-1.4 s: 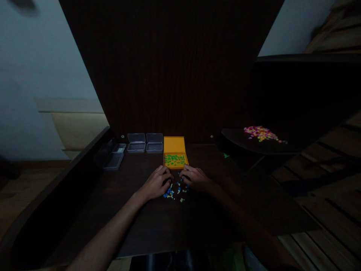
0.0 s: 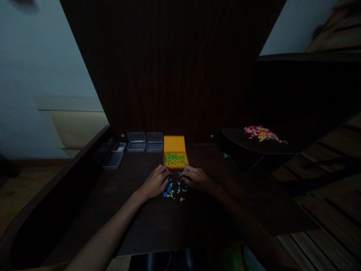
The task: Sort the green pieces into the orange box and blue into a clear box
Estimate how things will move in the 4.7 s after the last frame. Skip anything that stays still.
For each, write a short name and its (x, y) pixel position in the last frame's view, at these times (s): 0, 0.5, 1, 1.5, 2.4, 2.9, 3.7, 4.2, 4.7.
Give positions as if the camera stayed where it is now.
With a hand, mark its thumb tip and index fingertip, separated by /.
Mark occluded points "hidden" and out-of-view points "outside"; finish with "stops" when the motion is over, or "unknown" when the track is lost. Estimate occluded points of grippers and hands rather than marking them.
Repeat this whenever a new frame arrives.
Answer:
left hand: (168, 178)/(174, 177) (169, 181)/(175, 181) (169, 180)/(176, 178) (173, 183)/(177, 182) (164, 185)/(171, 175) (166, 184)/(173, 176) (167, 181)/(172, 181) stops
right hand: (183, 179)/(179, 177) (185, 178)/(180, 178) (185, 177)/(179, 175) (187, 177)/(179, 175) (188, 177)/(181, 174) (188, 178)/(185, 179) stops

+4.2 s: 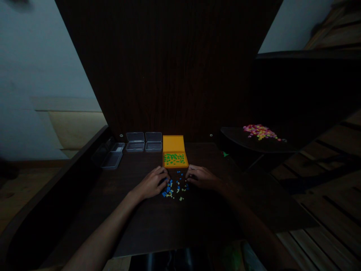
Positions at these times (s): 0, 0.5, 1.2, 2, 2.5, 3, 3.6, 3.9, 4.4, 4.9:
orange hinged box: (174, 152) (174, 152) (174, 152) (174, 152) (174, 152) (174, 152) (174, 153) (176, 152) (184, 148) (187, 146)
left hand: (169, 181)/(170, 182) (169, 180)/(170, 183) (168, 181)/(171, 182) (167, 179)/(170, 180) (166, 177)/(170, 173) (164, 172)/(167, 169) (163, 169)/(166, 167) (165, 168)/(168, 167) (172, 165)/(176, 162) (177, 162)/(181, 161)
right hand: (188, 179)/(186, 180) (186, 176)/(185, 179) (188, 180)/(187, 181) (189, 181)/(186, 183) (189, 182)/(186, 182) (189, 168)/(187, 167) (182, 151)/(181, 149) (185, 150)/(185, 148) (192, 146)/(192, 144) (194, 144)/(195, 143)

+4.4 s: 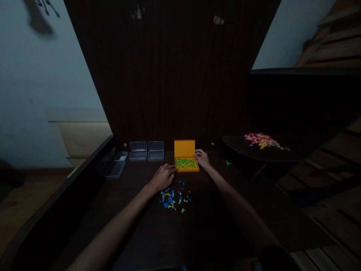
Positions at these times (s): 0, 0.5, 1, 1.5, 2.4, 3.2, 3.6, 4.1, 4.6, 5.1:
clear hinged plastic box: (156, 151) (156, 151) (156, 151) (156, 152) (167, 164) (169, 166) (168, 166) (168, 166) stops
left hand: (174, 174)/(178, 171) (179, 171)/(183, 170) (171, 165)/(174, 161) (154, 163)/(159, 160) (166, 177)/(170, 175) (163, 175)/(164, 168) (165, 176)/(164, 165) (165, 178)/(163, 164) (166, 176)/(162, 160) (167, 178)/(163, 160)
right hand: (194, 154)/(194, 153) (195, 152)/(197, 151) (199, 153)/(199, 152) (203, 160)/(201, 158) (188, 183)/(184, 182) (187, 187)/(185, 184) (188, 186)/(184, 183) (188, 187)/(183, 184) (187, 182)/(184, 183) (177, 169)/(174, 169)

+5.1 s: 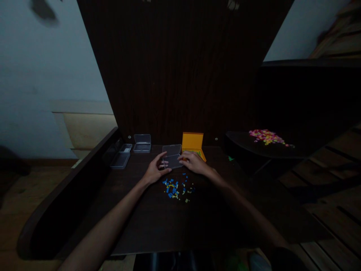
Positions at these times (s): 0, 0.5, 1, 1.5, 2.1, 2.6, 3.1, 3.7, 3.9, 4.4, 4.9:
right hand: (180, 162)/(177, 161) (186, 163)/(182, 163) (186, 167)/(183, 165) (179, 173)/(178, 164) (179, 176)/(178, 168) (179, 174)/(178, 164) (179, 178)/(175, 175) (176, 178)/(172, 178) (176, 178)/(173, 179) (178, 176)/(175, 177) (179, 174)/(175, 173)

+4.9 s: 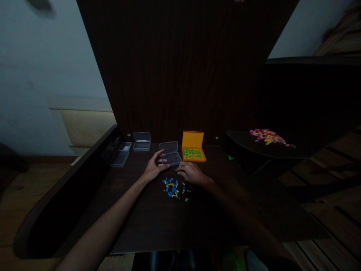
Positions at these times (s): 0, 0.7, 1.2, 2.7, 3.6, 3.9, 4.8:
right hand: (178, 173)/(175, 172) (178, 174)/(173, 171) (177, 175)/(172, 173) (176, 175)/(173, 175) (174, 161)/(170, 161) (175, 161)/(171, 160) (174, 163)/(171, 163)

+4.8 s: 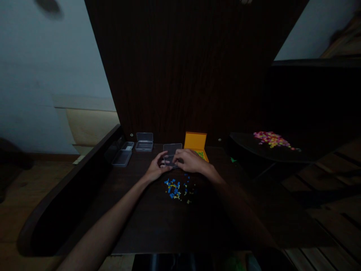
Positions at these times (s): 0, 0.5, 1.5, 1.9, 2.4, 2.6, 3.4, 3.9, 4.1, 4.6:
right hand: (177, 164)/(173, 164) (165, 190)/(162, 186) (174, 164)/(169, 159) (179, 180)/(177, 180) (178, 182)/(177, 182) (178, 177)/(177, 177) (183, 163)/(180, 162) (177, 178)/(173, 180) (176, 181)/(173, 183) (176, 180)/(173, 183)

